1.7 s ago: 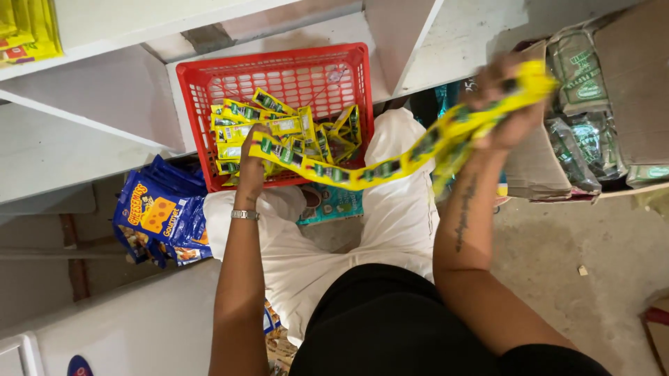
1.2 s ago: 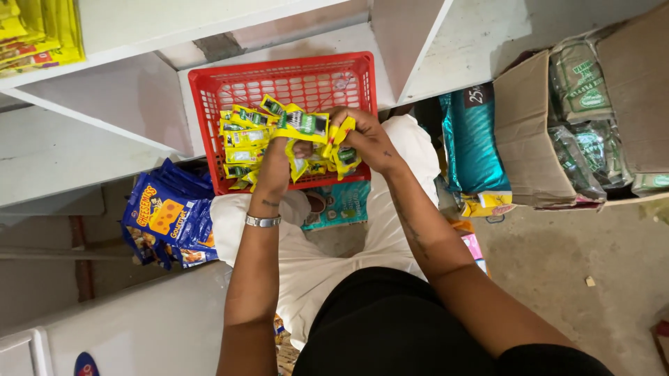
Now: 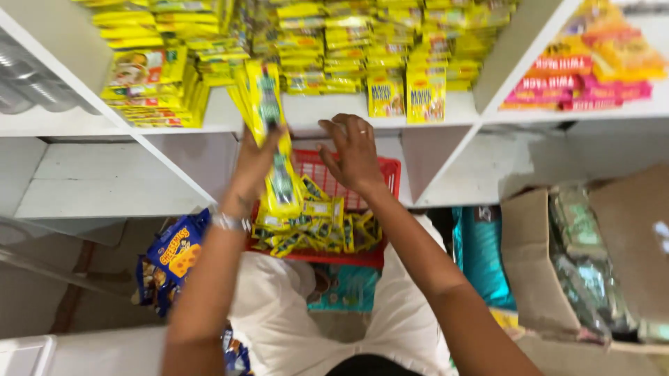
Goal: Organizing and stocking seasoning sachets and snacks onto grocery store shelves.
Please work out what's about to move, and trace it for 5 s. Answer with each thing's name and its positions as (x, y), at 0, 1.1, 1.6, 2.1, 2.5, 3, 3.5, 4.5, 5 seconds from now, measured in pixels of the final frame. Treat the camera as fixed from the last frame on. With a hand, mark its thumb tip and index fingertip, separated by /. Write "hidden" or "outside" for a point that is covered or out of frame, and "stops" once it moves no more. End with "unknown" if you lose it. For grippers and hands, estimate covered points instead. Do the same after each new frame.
yellow seasoning sachet strip: hidden hidden (313, 232) (325, 203) (290, 148) (317, 145) (383, 186) (478, 200) (451, 212)
right hand: (320, 147)/(323, 122) (323, 119)/(322, 95) (332, 239)/(331, 227) (326, 228)/(326, 215) (355, 202)/(351, 201) (351, 211)/(352, 198) (454, 171)/(445, 165) (647, 172)/(630, 172) (611, 173)/(588, 167)

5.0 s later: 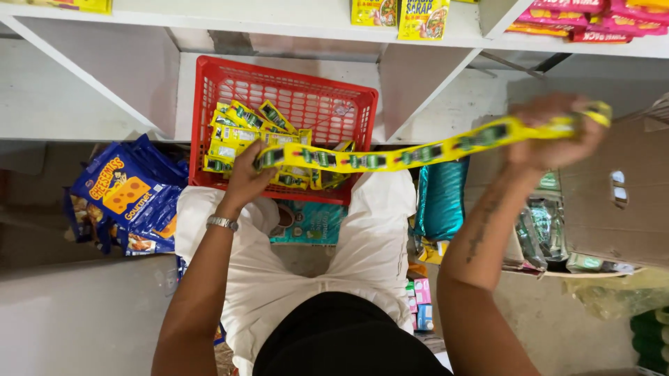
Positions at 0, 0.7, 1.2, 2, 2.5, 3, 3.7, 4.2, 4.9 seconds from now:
yellow seasoning sachet strip: (429, 154) (301, 119) (394, 123) (345, 135) (356, 126) (303, 125) outside hidden hidden
left hand: (277, 167)/(268, 146) (296, 129)/(278, 119) (284, 171)/(278, 155) (320, 138)/(321, 106) (350, 139)/(345, 86) (318, 132)/(304, 104) outside outside (245, 101)/(242, 93)
right hand: (595, 116)/(574, 109) (307, 161)/(312, 139) (477, 105)/(465, 83) (357, 140)/(357, 104) (336, 127)/(346, 102) (299, 81)/(305, 69) (269, 16)/outside (270, 19)/outside (287, 104)/(285, 87)

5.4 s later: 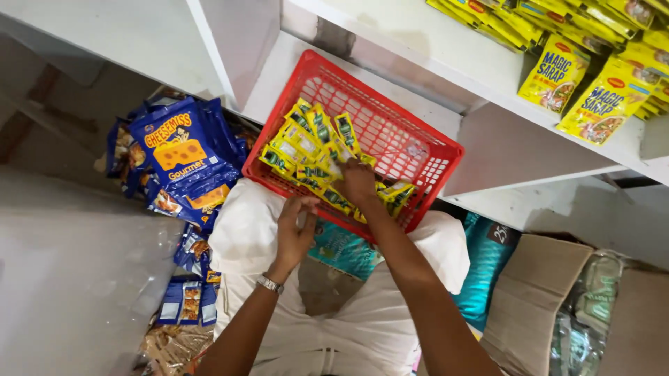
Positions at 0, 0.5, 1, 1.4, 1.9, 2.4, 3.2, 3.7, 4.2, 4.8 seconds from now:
yellow seasoning sachet strip: (337, 178) (325, 210) (329, 214) (298, 239) (275, 226) (327, 219) (337, 210) (326, 205) (334, 188) outside
left hand: (311, 210)/(314, 201) (308, 221)/(305, 197) (339, 229)/(331, 195) (298, 223)/(278, 225) (236, 219)/(216, 214) (323, 207)/(322, 203) (340, 212)/(330, 182) (320, 195)/(309, 178) (350, 142)/(329, 121) (378, 55)/(367, 18)
right hand: (336, 184)/(338, 164) (342, 214)/(330, 190) (327, 212)/(326, 195) (329, 237)/(308, 203) (329, 189)/(337, 170) (344, 214)/(333, 187) (335, 215)/(325, 171) (330, 231)/(320, 178) (325, 187)/(344, 148) outside

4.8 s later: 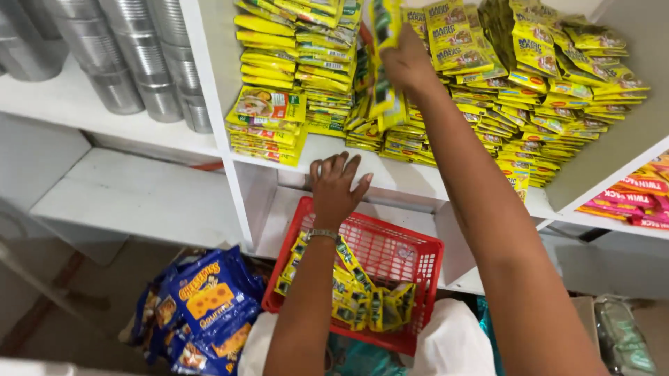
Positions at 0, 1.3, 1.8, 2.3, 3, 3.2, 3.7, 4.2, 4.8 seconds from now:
red plastic basket: (355, 274) (355, 274) (352, 266) (360, 244) (367, 235) stops
yellow seasoning sachet strip: (384, 63) (353, 107) hidden hidden hidden hidden hidden hidden hidden
yellow seasoning sachet strip: hidden hidden hidden (395, 255) (404, 226) (411, 228) (451, 223) (471, 218) (358, 248)
left hand: (370, 174)/(357, 156) (355, 168)/(344, 154) (354, 170)/(345, 156) (352, 172)/(342, 156) (372, 187)/(362, 166) (403, 232)/(407, 200) (390, 247)/(386, 232) (364, 247)/(366, 233) (264, 252)/(280, 244)
right hand: (383, 50)/(384, 31) (407, 217)/(408, 195) (369, 331)/(366, 322) (391, 289)/(385, 273) (403, 226)/(400, 226) (411, 232)/(408, 231) (513, 207)/(521, 207) (588, 196)/(588, 198) (432, 287)/(431, 270)

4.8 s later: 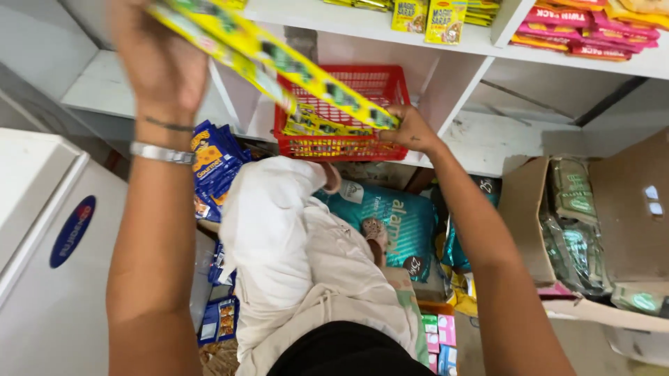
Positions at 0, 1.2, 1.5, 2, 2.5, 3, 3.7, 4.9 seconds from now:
yellow seasoning sachet strip: (277, 65) (347, 45) (354, 43) (304, 104) (266, 108) (318, 84) (329, 106) outside
left hand: outside (336, 71)/(340, 55) (341, 88)/(335, 64) (280, 77)/(292, 73) (170, 83)/(197, 80) (303, 75)/(316, 70) (346, 106)/(346, 94) (293, 70)/(286, 51)
right hand: (381, 138)/(381, 125) outside (396, 1)/outside (327, 128)/(329, 110) (378, 135)/(373, 119) (337, 82)/(330, 52) (342, 110)/(322, 74) outside

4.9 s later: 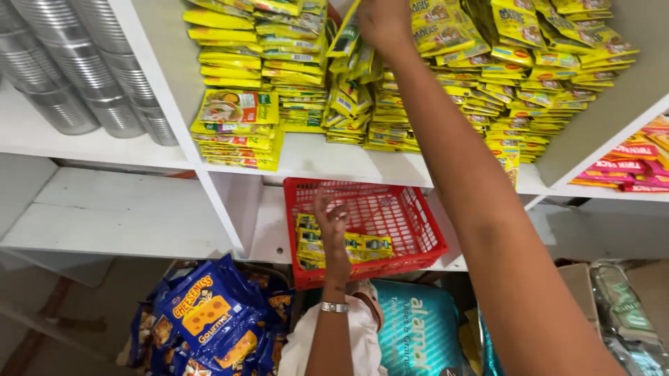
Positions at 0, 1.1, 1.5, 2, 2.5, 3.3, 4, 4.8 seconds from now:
yellow seasoning sachet strip: hidden (346, 240) (342, 249) (375, 220) (343, 237) (382, 227) (509, 247) (423, 268)
left hand: (338, 222)/(317, 190) (279, 229)/(290, 228) (284, 225)/(291, 226) (386, 239)/(369, 197) (348, 228)/(348, 225) (384, 247)/(375, 232) (367, 261)/(365, 236) (421, 273)/(414, 252)
right hand: (364, 5)/(370, 6) (361, 254)/(356, 237) (357, 254)/(358, 249) (378, 224)/(368, 207) (380, 268)/(371, 216) (399, 214)/(401, 196) (666, 241)/(626, 227) (408, 291)/(422, 255)

